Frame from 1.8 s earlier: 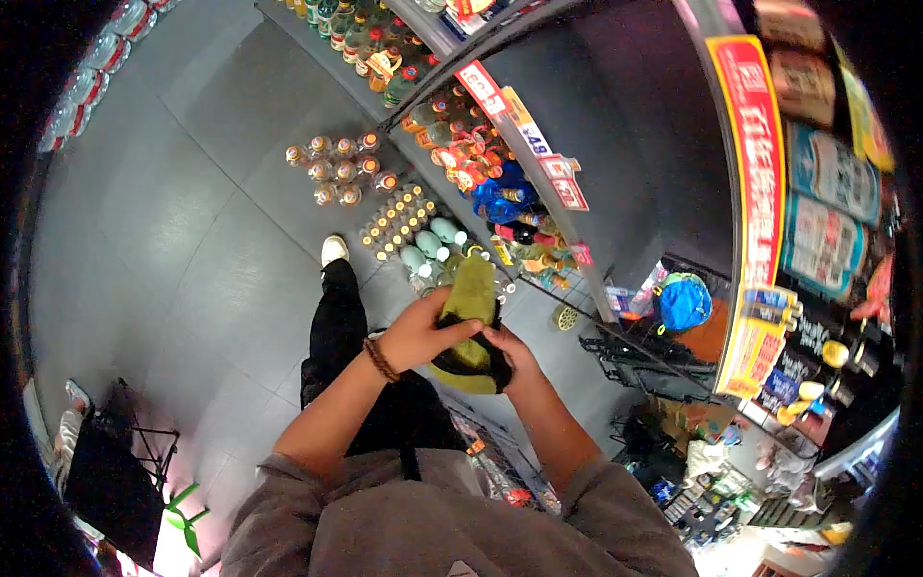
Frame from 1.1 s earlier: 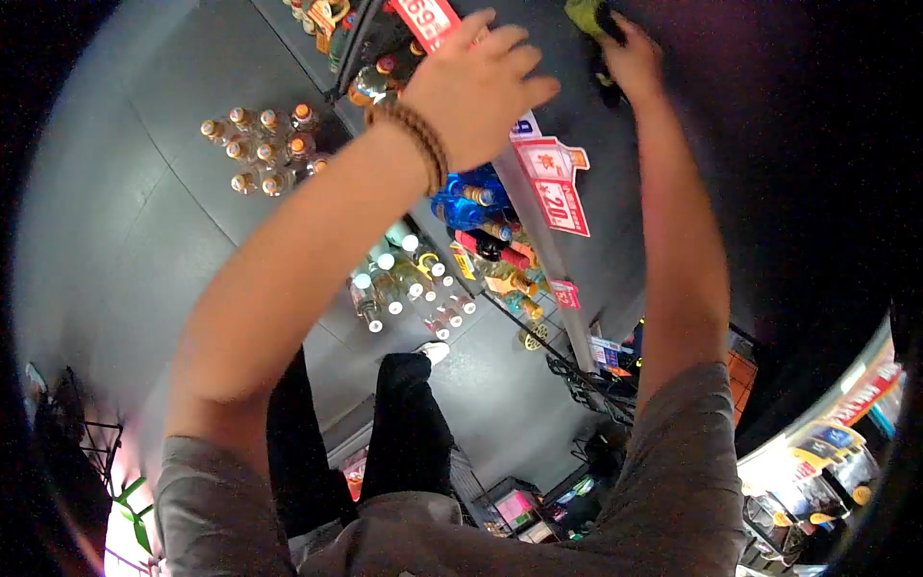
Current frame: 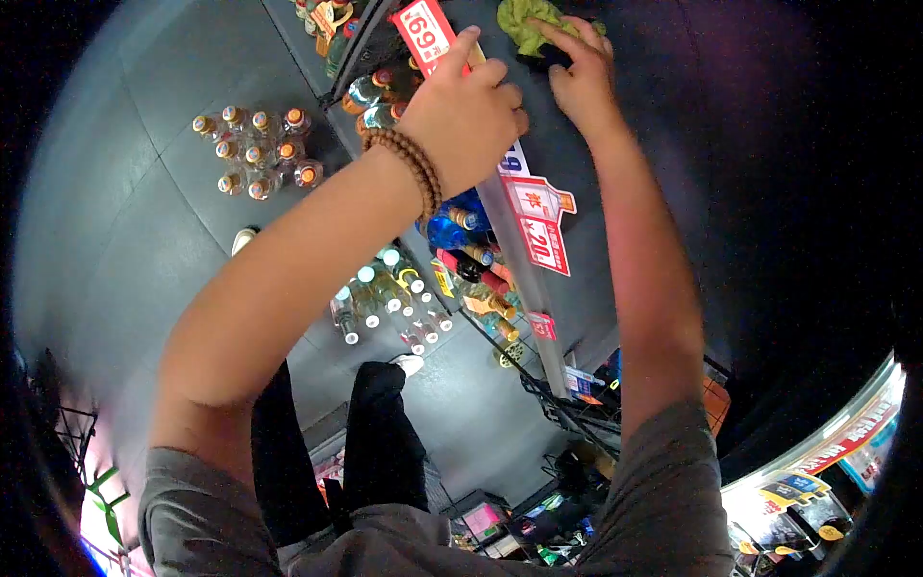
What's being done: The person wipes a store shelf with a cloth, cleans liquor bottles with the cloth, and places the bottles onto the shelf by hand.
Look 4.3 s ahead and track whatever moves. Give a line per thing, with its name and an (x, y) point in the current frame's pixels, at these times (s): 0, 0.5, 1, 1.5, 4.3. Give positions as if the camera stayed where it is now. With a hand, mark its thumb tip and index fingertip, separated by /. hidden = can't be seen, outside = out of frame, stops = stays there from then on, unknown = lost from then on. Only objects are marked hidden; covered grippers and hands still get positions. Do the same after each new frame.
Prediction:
yellow-green cloth with black trim: (534, 25) (605, 115) (538, 2) (613, 102) (610, 342)
left hand: (492, 131)/(505, 122) (490, 123)/(504, 119) (498, 128)/(499, 122) (491, 136)/(503, 118) (481, 191)/(495, 165)
right hand: (561, 66)/(533, 22) (623, 156)/(623, 117) (550, 27)/(551, 1) (628, 128)/(627, 102) (609, 360)/(619, 337)

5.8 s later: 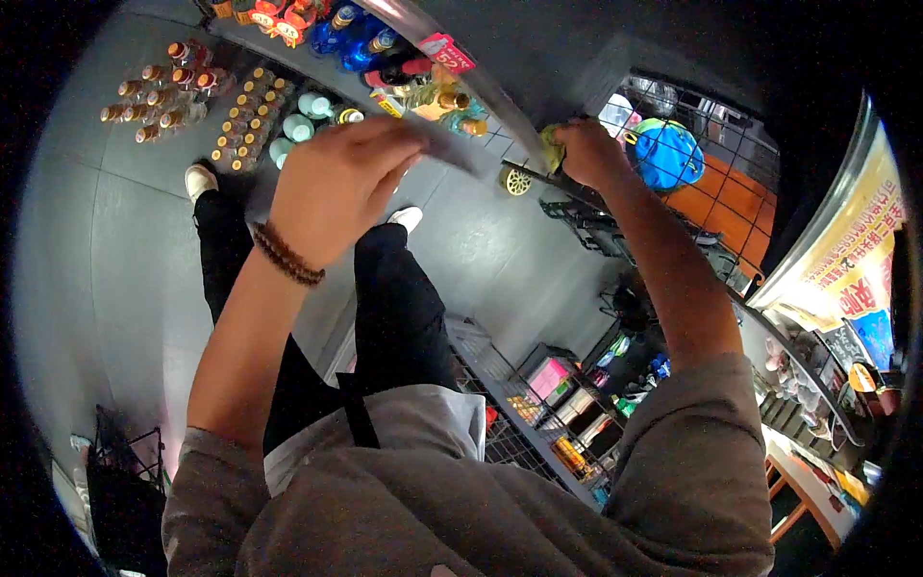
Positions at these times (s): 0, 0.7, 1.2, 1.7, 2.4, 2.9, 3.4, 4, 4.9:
yellow-green cloth with black trim: (555, 147) (607, 144) (600, 219) (626, 202) (644, 8) (555, 26) (608, 90) (345, 183) (329, 434)
blue and white price tag: (450, 149) (534, 92) (536, 111) stops
left hand: (410, 158)/(410, 142) (499, 62)/(518, 56) (522, 84)/(526, 79) (516, 88)/(529, 68) (496, 98)/(504, 75) (488, 93)/(495, 63) (467, 100)/(487, 69) (295, 253)/(269, 154) (322, 453)/(311, 418)
right hand: (569, 153)/(557, 140) (625, 151)/(624, 142) (634, 246)/(626, 208) (638, 219)/(646, 183) (663, 7)/outside (565, 57)/(562, 31) (601, 84)/(612, 82) (326, 202)/(330, 147) (353, 445)/(342, 423)

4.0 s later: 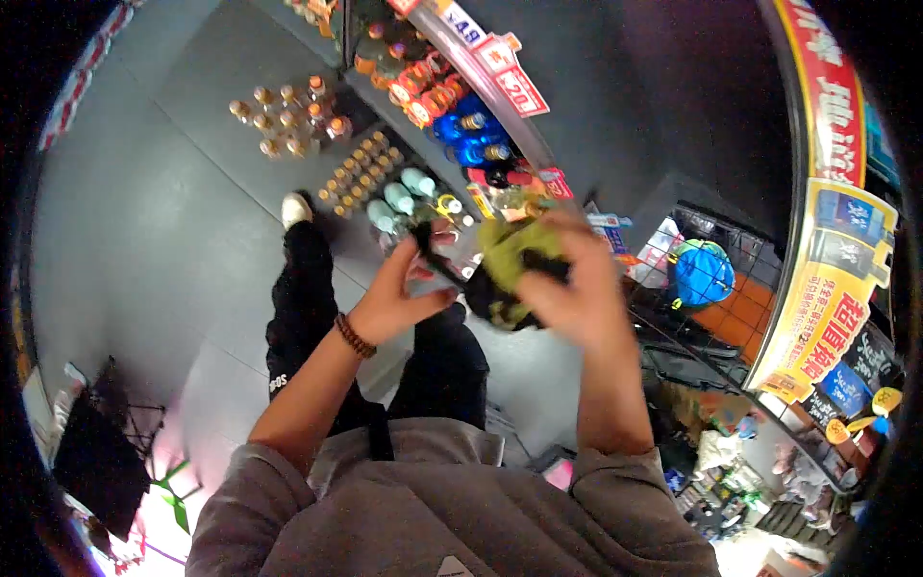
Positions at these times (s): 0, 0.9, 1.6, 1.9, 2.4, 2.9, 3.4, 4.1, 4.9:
yellow-green cloth with black trim: (512, 267) (396, 452) (326, 485) (208, 449) (153, 410) (218, 401) (273, 407) (259, 414) (211, 397)
left hand: (450, 300)/(445, 227) (384, 467)/(383, 436) (315, 499)/(319, 475) (196, 457)/(201, 432) (139, 387)/(157, 381) (200, 426)/(200, 382) (242, 425)/(250, 396) (215, 405)/(222, 385) (186, 362)/(187, 346)
right hand: (520, 276)/(523, 247) (416, 465)/(409, 447) (359, 498)/(356, 479) (238, 460)/(236, 450) (152, 451)/(158, 446) (196, 443)/(208, 432) (239, 454)/(245, 445) (238, 463)/(243, 452) (201, 475)/(200, 453)

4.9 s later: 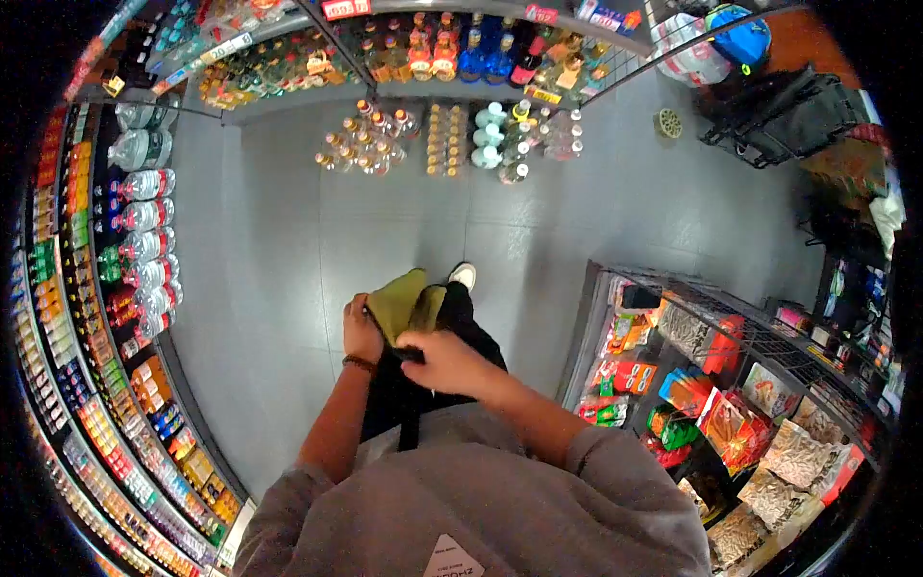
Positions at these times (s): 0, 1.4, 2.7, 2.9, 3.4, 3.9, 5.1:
yellow-green cloth with black trim: (405, 306) (430, 270) (515, 242) (509, 225) (465, 205) (578, 193) (496, 226)
blue and white price tag: (606, 17) (606, 17) (606, 17) (606, 17) (606, 17) (620, 29) (628, 29)
left hand: (377, 309)/(373, 295) (376, 263)/(413, 248) (451, 281)/(447, 251) (443, 269)/(439, 246) (491, 245)/(485, 234) (564, 240)/(558, 232) (452, 246)/(451, 231)
right hand: (407, 364)/(402, 342) (530, 279)/(532, 241) (589, 220)/(592, 226) (575, 199)/(582, 204) (621, 32)/(622, 13) (628, 25)/(623, 19) (551, 214)/(541, 202)

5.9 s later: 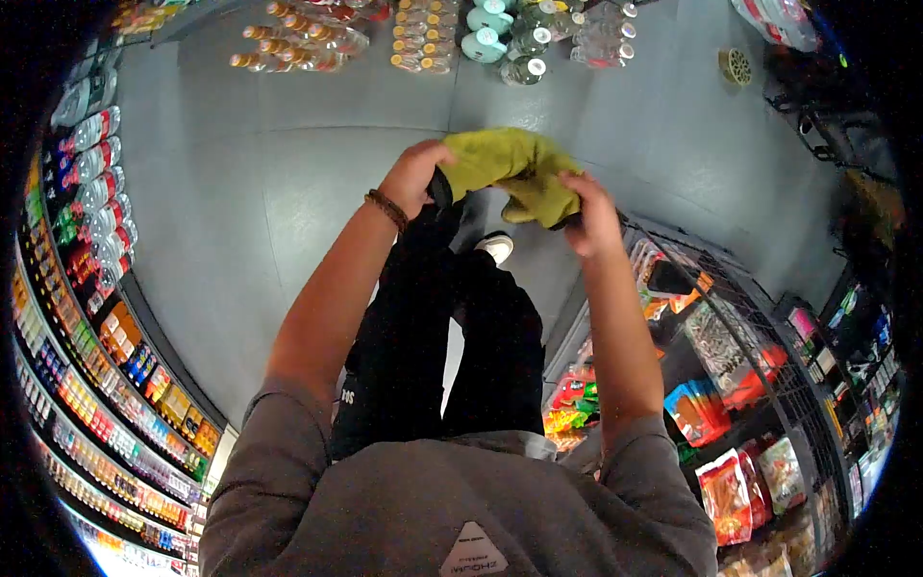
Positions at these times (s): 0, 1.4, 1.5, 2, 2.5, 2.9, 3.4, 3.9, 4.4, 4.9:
yellow-green cloth with black trim: (508, 170) (634, 155) (620, 141) (622, 144) (630, 152) (686, 149) (673, 146) (639, 187) (649, 204) (653, 176)
clear liquor bottle with red label and silver cap: (603, 52) (603, 52) (603, 52) (603, 52) (608, 55) (625, 101) (639, 128) (587, 175) (606, 173) (593, 197)
left hand: (448, 152)/(454, 151) (643, 137)/(642, 129) (627, 123)/(625, 116) (621, 78)/(610, 56) (628, 64)/(624, 47) (648, 105)/(646, 87) (670, 145)/(681, 127) (634, 172)/(640, 120) (577, 225)/(577, 178) (553, 197)/(573, 229)
right hand: (569, 175)/(561, 167) (623, 126)/(600, 105) (636, 130)/(613, 110) (647, 139)/(632, 122) (657, 148)/(646, 129) (688, 158)/(680, 130) (636, 153)/(652, 131) (653, 166)/(651, 149) (664, 180)/(661, 163) (663, 177)/(656, 161)

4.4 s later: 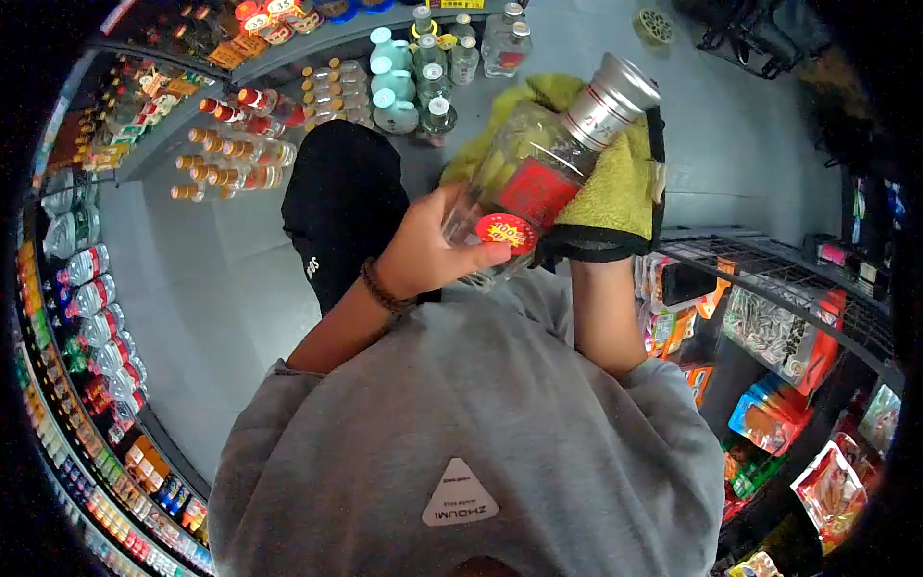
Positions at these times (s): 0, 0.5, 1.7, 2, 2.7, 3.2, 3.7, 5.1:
yellow-green cloth with black trim: (598, 180) (581, 136) (654, 192) (641, 167) (556, 170) (515, 176) (490, 225) (496, 204)
clear liquor bottle with red label and silver cap: (537, 176) (530, 213) (461, 135) (477, 128) (520, 113) (512, 165) (469, 186) (378, 93)
left hand: (507, 251)/(491, 193) (456, 225)/(511, 260) (437, 217)/(425, 150) (453, 206)/(428, 156) (495, 184)/(442, 145) (425, 50)/(449, 37) (452, 28)/(449, 15) (186, 43)/(196, 30)
right hand: (601, 138)/(586, 118) (594, 131)/(572, 113) (737, 216)/(698, 134) (702, 141)/(670, 92) (574, 118)/(561, 81) (563, 111)/(492, 89) (482, 184)/(450, 170) (510, 150)/(504, 153)

